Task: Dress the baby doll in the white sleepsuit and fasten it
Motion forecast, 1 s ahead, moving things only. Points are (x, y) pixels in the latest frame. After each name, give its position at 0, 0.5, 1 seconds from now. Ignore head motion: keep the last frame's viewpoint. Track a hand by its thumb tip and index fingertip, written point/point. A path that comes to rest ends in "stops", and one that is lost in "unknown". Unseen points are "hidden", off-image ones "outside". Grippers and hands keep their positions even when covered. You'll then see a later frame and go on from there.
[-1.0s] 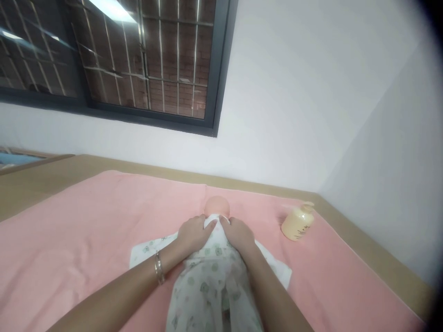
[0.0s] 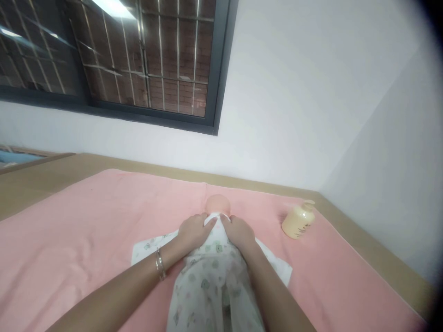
baby doll in white patterned sleepsuit: (216, 264) (218, 253) (212, 253)
left hand: (215, 217)/(211, 222) (241, 275)/(239, 273) (241, 288)/(238, 286)
right hand: (223, 214)/(227, 224) (236, 207)/(231, 203) (208, 227)/(199, 219)

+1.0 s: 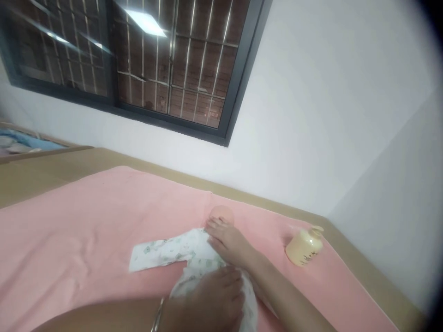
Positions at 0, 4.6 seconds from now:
baby doll in white patterned sleepsuit: (213, 266) (217, 276)

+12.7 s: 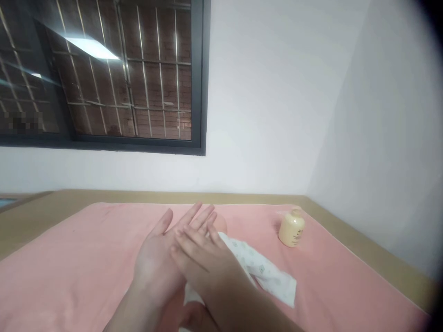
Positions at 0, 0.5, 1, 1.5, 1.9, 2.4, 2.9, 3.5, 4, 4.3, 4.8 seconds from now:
baby doll in white patterned sleepsuit: (232, 263) (232, 263) (232, 263) (232, 263) (222, 282) (214, 280) (214, 278) (220, 280) stops
left hand: (172, 210)/(200, 203) (162, 211)/(193, 201) unknown
right hand: (158, 317)/(164, 255) (167, 319)/(157, 268) (165, 320)/(169, 245) (206, 252)/(207, 206) (224, 232)/(219, 218) (200, 270)/(192, 262) (205, 273)/(194, 276) (214, 259)/(205, 247) (220, 253)/(210, 238) (212, 279)/(201, 276) (230, 259)/(215, 255)

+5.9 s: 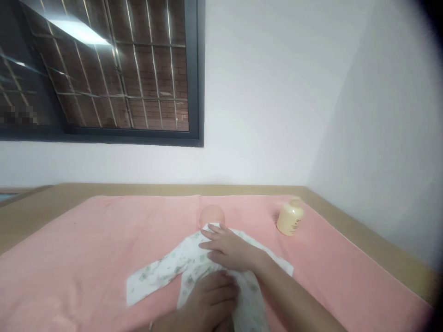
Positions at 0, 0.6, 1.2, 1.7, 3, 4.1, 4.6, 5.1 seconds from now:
left hand: (233, 320)/(240, 309) (230, 287)/(240, 287) (208, 232)/(204, 233) (206, 229)/(201, 239) (207, 229)/(203, 240) (218, 245)/(210, 246) (214, 243)/(209, 233) (210, 233)/(207, 239)
right hand: (211, 254)/(199, 249) (213, 250)/(214, 241) (224, 236)/(222, 242) (214, 238)/(217, 245) (228, 227)/(228, 235) (223, 222)/(225, 237) (221, 227)/(224, 236) (219, 242)/(219, 249)

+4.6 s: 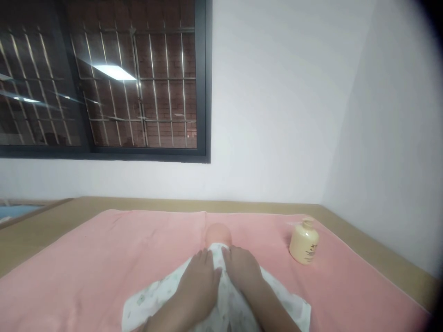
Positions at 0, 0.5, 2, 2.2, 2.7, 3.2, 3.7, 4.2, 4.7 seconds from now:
left hand: (219, 267)/(213, 254) (214, 254)/(212, 261) (217, 246)/(212, 257) (216, 247)/(211, 260) (216, 258)/(214, 264) (213, 251)/(209, 263) (216, 252)/(212, 261) (222, 267)/(215, 272) (221, 266)/(216, 271)
right hand: (227, 249)/(231, 259) (223, 265)/(224, 273) (224, 246)/(230, 258) (225, 247)/(232, 260) (229, 243)/(232, 259) (227, 251)/(231, 271) (225, 251)/(231, 267) (228, 244)/(233, 260) (227, 244)/(232, 260)

